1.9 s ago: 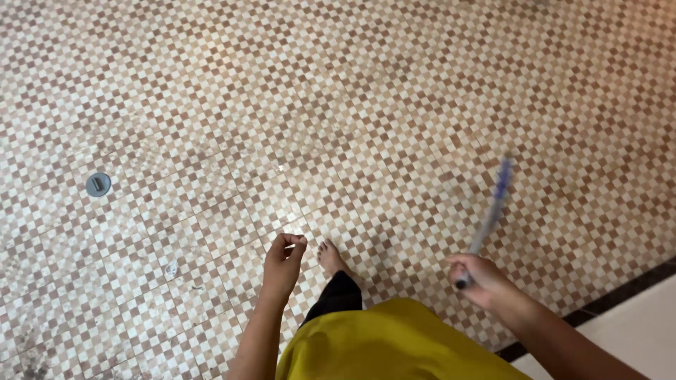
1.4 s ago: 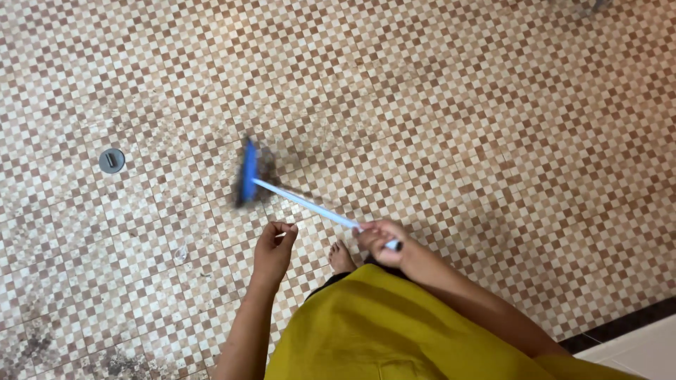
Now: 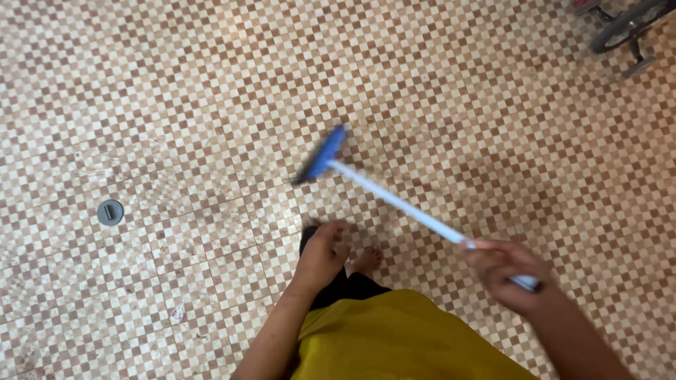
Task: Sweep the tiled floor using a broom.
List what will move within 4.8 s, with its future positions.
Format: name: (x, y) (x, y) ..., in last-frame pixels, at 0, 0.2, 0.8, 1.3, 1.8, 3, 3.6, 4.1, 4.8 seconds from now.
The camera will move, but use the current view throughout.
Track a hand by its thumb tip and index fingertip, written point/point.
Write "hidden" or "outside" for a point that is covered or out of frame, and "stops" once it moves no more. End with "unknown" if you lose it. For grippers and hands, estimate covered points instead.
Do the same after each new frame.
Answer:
blue broom with pale handle: (407, 208) (473, 198) (274, 164) (434, 120) (245, 139) (212, 302) (228, 310) (173, 292) (125, 313)
left hand: (348, 247)/(349, 228) (352, 227)/(356, 210) (321, 209)/(333, 172) (283, 175)/(285, 153) (278, 171)/(286, 145) (251, 356)/(274, 327) (226, 351)/(232, 348) (199, 340)/(210, 331) (196, 355)/(222, 320)
right hand: (472, 244)/(454, 246) (478, 234)/(474, 235) (344, 198)/(338, 200) (414, 168)/(415, 173) (313, 181)/(308, 185) (264, 361)/(255, 361) (181, 369)/(187, 376) (176, 375)/(185, 363) (178, 378)/(174, 375)

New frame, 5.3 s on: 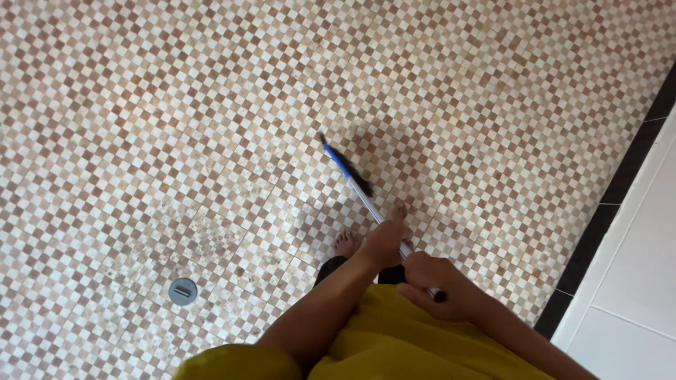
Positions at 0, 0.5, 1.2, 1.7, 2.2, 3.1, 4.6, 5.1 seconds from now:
blue broom with pale handle: (372, 210) (324, 278) (485, 371) outside outside outside outside outside
left hand: (409, 245)/(403, 209) (367, 279)/(369, 277) outside outside outside outside outside outside
right hand: (405, 286)/(432, 293) (405, 281)/(400, 290) outside outside outside outside outside outside

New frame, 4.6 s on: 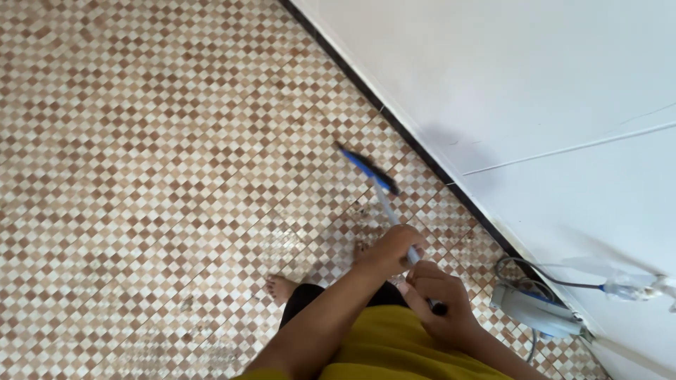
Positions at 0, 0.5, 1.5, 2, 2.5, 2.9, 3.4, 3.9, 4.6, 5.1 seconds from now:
blue broom with pale handle: (392, 216) (411, 221) (313, 255) outside outside outside outside outside outside outside
left hand: (416, 259)/(412, 252) (449, 257)/(450, 253) (361, 254)/(361, 250) (335, 348)/(334, 344) (329, 364)/(323, 364) outside (337, 375)/(336, 377) outside outside (148, 337)/(146, 337)
right hand: (403, 289)/(420, 304) (506, 276)/(519, 299) (367, 299)/(389, 294) (323, 344)/(325, 352) outside outside outside outside outside outside

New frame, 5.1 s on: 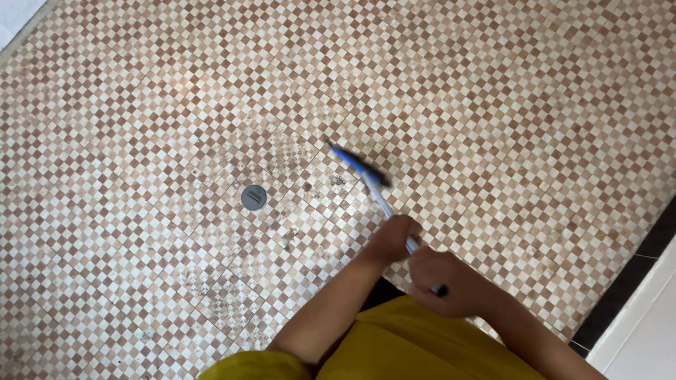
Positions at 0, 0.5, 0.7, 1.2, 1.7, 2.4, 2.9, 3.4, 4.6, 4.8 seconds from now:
blue broom with pale handle: (387, 211) (306, 254) (329, 236) (375, 201) (335, 192) (262, 168) (301, 100) (205, 155) (305, 85) (330, 41)
left hand: (415, 244)/(414, 241) (353, 264)/(351, 258) (381, 248)/(374, 242) (406, 229)/(405, 223) (383, 217)/(377, 210) (315, 195)/(316, 187) (339, 150)/(338, 148) (269, 177)/(265, 175) (285, 38)/(287, 24) (276, 33)/(277, 21)
right hand: (411, 289)/(438, 290) (366, 269)/(375, 267) (401, 246)/(401, 247) (400, 253)/(417, 253) (413, 213)/(417, 225) (312, 183)/(314, 186) (287, 132)/(307, 136) (273, 145)/(278, 150) (342, 94)/(335, 104) (382, 44)/(368, 60)

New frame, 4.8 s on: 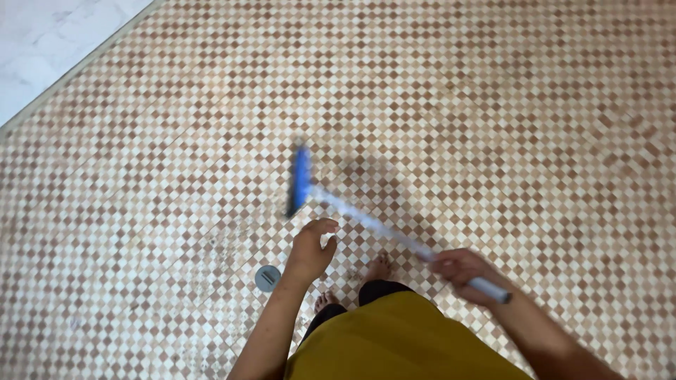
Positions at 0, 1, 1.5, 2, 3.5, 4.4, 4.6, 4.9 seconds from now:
blue broom with pale handle: (382, 229) (347, 196) (334, 198) (231, 194) (333, 65) outside (220, 18) (135, 29)
left hand: (333, 240)/(335, 225) (276, 250)/(272, 239) (224, 254)/(222, 243) (190, 258)/(186, 246) (212, 106)/(212, 97) (156, 27)/(153, 21) (123, 14)/(120, 11) (108, 8)/(105, 5)
right hand: (437, 255)/(419, 259) (400, 190)/(384, 203) (331, 236)/(336, 232) (292, 179)/(283, 187) (325, 124)/(327, 124) (288, 10)/(294, 13) (228, 54)/(229, 50) (181, 2)/(179, 10)

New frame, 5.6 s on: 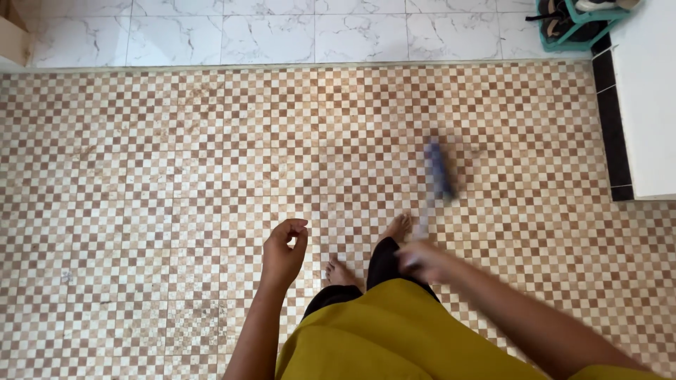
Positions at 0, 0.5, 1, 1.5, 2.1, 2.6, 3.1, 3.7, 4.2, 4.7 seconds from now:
blue broom with pale handle: (427, 211) (427, 165) (485, 120) (355, 113) (450, 73) (279, 86) (359, 93) (281, 136) (328, 233) outside
left hand: (306, 231)/(305, 224) (353, 158)/(353, 150) (356, 146)/(354, 141) (342, 123)/(341, 115) (289, 127)/(286, 119) (247, 145)/(245, 139) (234, 158)/(233, 152) (251, 227)/(246, 223) (311, 336)/(304, 334) outside
right hand: (400, 253)/(405, 252) (514, 185)/(491, 189) (445, 169)/(447, 170) (431, 112)/(416, 122) (436, 112)/(439, 113) (343, 107)/(342, 111) (347, 137)/(353, 139) (332, 136)/(330, 145) (359, 239)/(360, 238) outside/(338, 376)

